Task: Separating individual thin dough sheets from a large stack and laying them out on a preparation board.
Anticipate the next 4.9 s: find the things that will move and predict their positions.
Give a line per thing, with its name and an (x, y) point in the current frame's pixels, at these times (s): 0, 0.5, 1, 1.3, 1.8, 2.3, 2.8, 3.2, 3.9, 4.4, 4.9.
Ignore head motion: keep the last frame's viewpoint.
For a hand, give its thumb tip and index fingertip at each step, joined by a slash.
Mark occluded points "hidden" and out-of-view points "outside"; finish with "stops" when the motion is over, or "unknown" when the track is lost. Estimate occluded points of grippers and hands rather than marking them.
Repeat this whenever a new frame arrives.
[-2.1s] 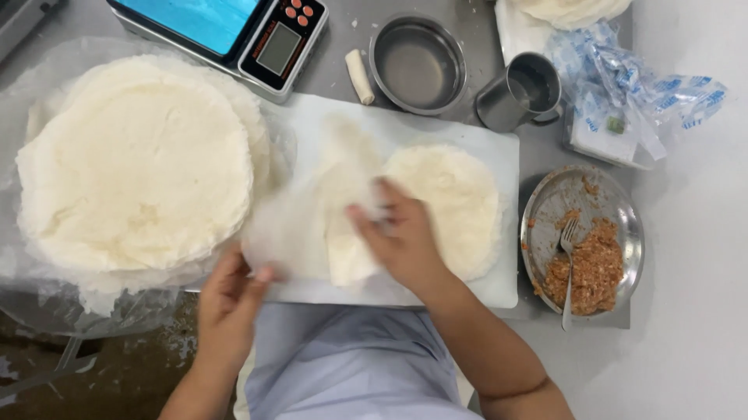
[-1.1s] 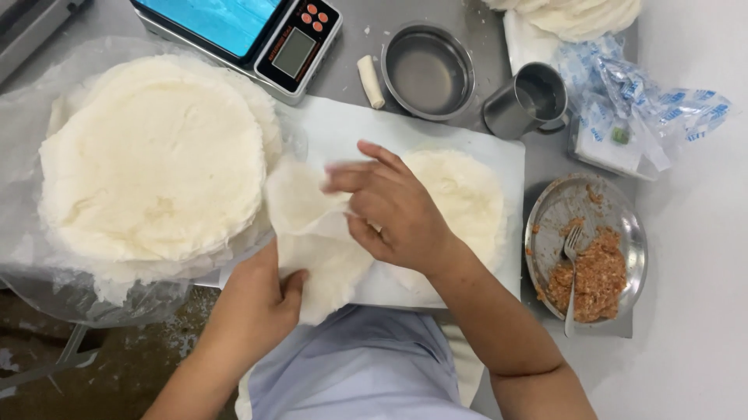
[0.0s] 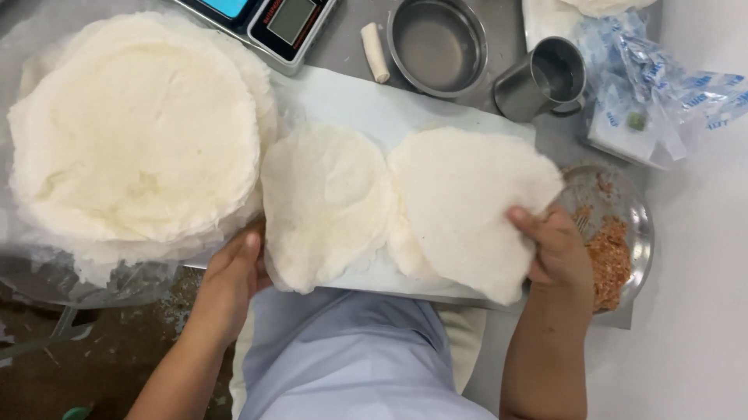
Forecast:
thin round dough sheet: (473, 210) (446, 203) (446, 203) (446, 203) (446, 203) (446, 203) hidden hidden hidden hidden hidden
thin round dough sheet: (325, 204) (325, 204) (325, 207) (335, 235) (347, 241) (568, 184) (448, 205) (446, 200) (446, 200) (446, 200) hidden
thin round dough sheet: hidden hidden hidden hidden hidden (310, 208) (321, 208) (323, 206) (338, 228) (653, 223) (468, 215)
thin round dough sheet: hidden hidden hidden hidden hidden hidden hidden hidden (287, 238) (400, 99) hidden
left hand: (253, 231)/(271, 216) (309, 281)/(296, 253) (299, 279)/(286, 250) (289, 307)/(304, 295) (310, 276)/(327, 247) (256, 234)/(267, 240) (289, 278)/(278, 239) (291, 278)/(294, 239) (284, 256)/(295, 282) (357, 203)/(401, 157) (384, 288)/(405, 268)
right hand: (511, 213)/(501, 182) (318, 276)/(318, 270) (344, 240)/(348, 245) (324, 231)/(349, 236) (313, 273)/(341, 255) (622, 205)/(641, 187) (478, 193)/(509, 189) (349, 246)/(351, 251) (339, 243)/(348, 225) (693, 253)/(697, 233) (530, 223)/(529, 197)

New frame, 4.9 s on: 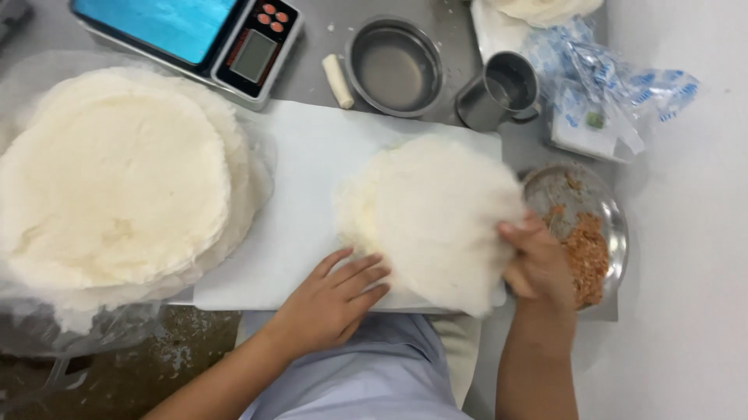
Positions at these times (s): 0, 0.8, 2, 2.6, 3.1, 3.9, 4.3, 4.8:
thick bunch of dough sheets: (115, 182) (246, 207) (300, 222) (180, 186) (123, 163) stops
thin round dough sheet: (444, 222) (423, 217) stops
thin round dough sheet: hidden hidden hidden (421, 211) (316, 205) (317, 203) (309, 214) (386, 262)
left hand: (367, 302)/(386, 280) (70, 232)/(96, 238) (300, 273)/(266, 225) (83, 192)/(101, 195) (288, 262)/(293, 221) (290, 252)/(274, 232) (289, 251)/(273, 224) (278, 244)/(300, 257)
right hand: (502, 224)/(500, 199) (325, 247)/(348, 168) (290, 260)/(295, 249) (476, 200)/(488, 208) (302, 245)/(293, 228) (285, 267)/(298, 245) (323, 241)/(328, 223) (453, 224)/(461, 218)

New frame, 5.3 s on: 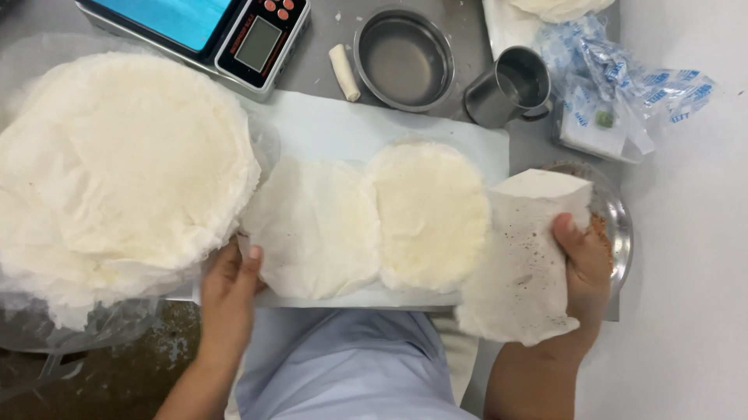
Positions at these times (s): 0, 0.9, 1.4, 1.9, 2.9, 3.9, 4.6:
thick bunch of dough sheets: (131, 157) (131, 157) (131, 157) (131, 157) (131, 157) (131, 157) (367, 190)
thin round dough sheet: (526, 257) (432, 210) hidden hidden hidden hidden hidden
thin round dough sheet: (313, 228) (324, 260) (438, 215) (427, 179) (427, 179) hidden hidden
thin round dough sheet: hidden hidden (164, 244) (376, 288) (282, 232) (442, 217) (442, 217)
left hand: (259, 251)/(265, 234) (265, 290)/(281, 236) (53, 228)/(86, 233) (375, 290)/(394, 258) (301, 229)/(306, 195) (230, 236)/(211, 172) (264, 238)/(257, 189)
right hand: (560, 209)/(537, 190) (363, 249)/(351, 220) (491, 179)/(490, 189) (457, 246)/(444, 171) (459, 193)/(482, 163) (475, 238)/(476, 227) (381, 209)/(378, 161)

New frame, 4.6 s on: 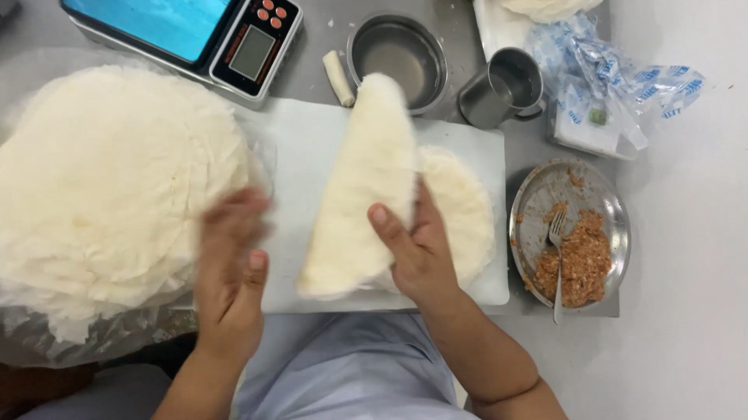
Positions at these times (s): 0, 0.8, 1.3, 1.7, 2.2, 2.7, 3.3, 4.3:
thick bunch of dough sheets: (362, 192) (302, 195) (277, 189) (124, 149) (120, 165) stops
thin round dough sheet: hidden hidden hidden (485, 170) (310, 174) (322, 180) (309, 189) (341, 233)
left hand: (261, 241)/(253, 193) (257, 233)/(269, 193) (240, 223)/(246, 200) (36, 182)/(49, 219) (278, 225)/(279, 208) (313, 233)/(292, 246) (304, 229)/(288, 247) (294, 222)/(303, 245)
right hand: (378, 211)/(374, 163) (289, 248)/(289, 246) (323, 209)/(325, 197) (513, 168)/(503, 163) (300, 250)/(300, 217) (304, 232)/(320, 216) (309, 253)/(331, 204) (349, 207)/(364, 209)

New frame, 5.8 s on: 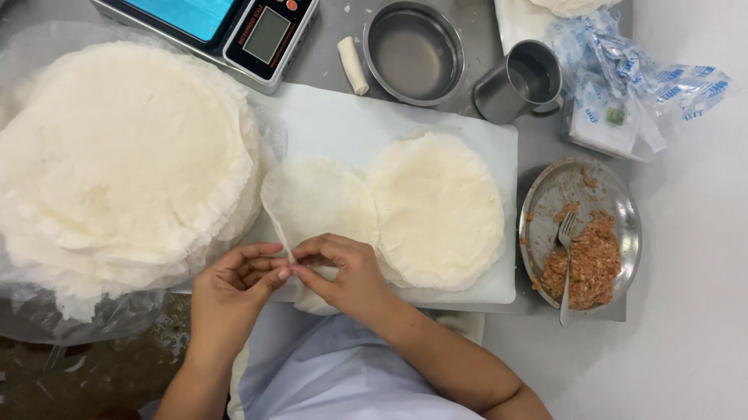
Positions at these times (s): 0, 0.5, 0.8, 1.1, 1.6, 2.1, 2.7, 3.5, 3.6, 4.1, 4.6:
thick bunch of dough sheets: (131, 147) (131, 147) (131, 147) (131, 147) (131, 147) (131, 147) (131, 147) (131, 147) (132, 138) (339, 177) (301, 184)
thin round dough sheet: (321, 210) (327, 213) (320, 217) (305, 222) (356, 229) (518, 192) (430, 182) hidden hidden hidden hidden
thin round dough sheet: hidden hidden hidden hidden (280, 228) (232, 212) (399, 259) (439, 211) stops
left hand: (288, 268)/(280, 248) (284, 272)/(273, 241) (269, 272)/(267, 232) (300, 267)/(281, 236) (257, 232)/(261, 209) (182, 219)/(211, 189) (382, 240)/(402, 239) (227, 192)/(179, 132) (191, 171)/(178, 131) (296, 215)/(278, 174) (251, 226)/(263, 194)
right hand: (293, 269)/(292, 257) (299, 264)/(308, 266) (312, 260)/(321, 266) (313, 264)/(312, 237) (370, 208)/(386, 206) (535, 193)/(528, 163) (470, 250)/(463, 181) (507, 240)/(494, 247) (491, 239)/(478, 245) (394, 178)/(415, 186) (293, 239)/(294, 223)

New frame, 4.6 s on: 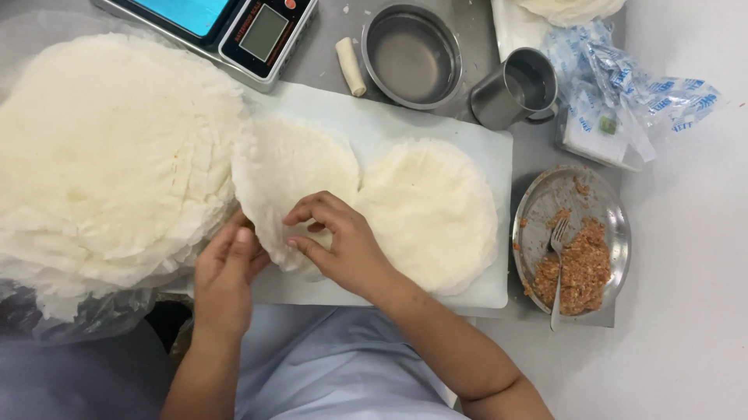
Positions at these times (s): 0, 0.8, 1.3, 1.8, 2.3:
thick bunch of dough sheets: (294, 187) (298, 186) (300, 184) (286, 209) (343, 223)
left hand: (243, 228)/(255, 196) (279, 257)/(264, 238) (267, 262)/(264, 235) (261, 260)/(270, 260) (276, 269)/(298, 236)
right hand: (285, 242)/(287, 226) (287, 252)/(287, 252) (275, 254)/(285, 245) (298, 228)/(322, 244) (332, 223)/(359, 201)

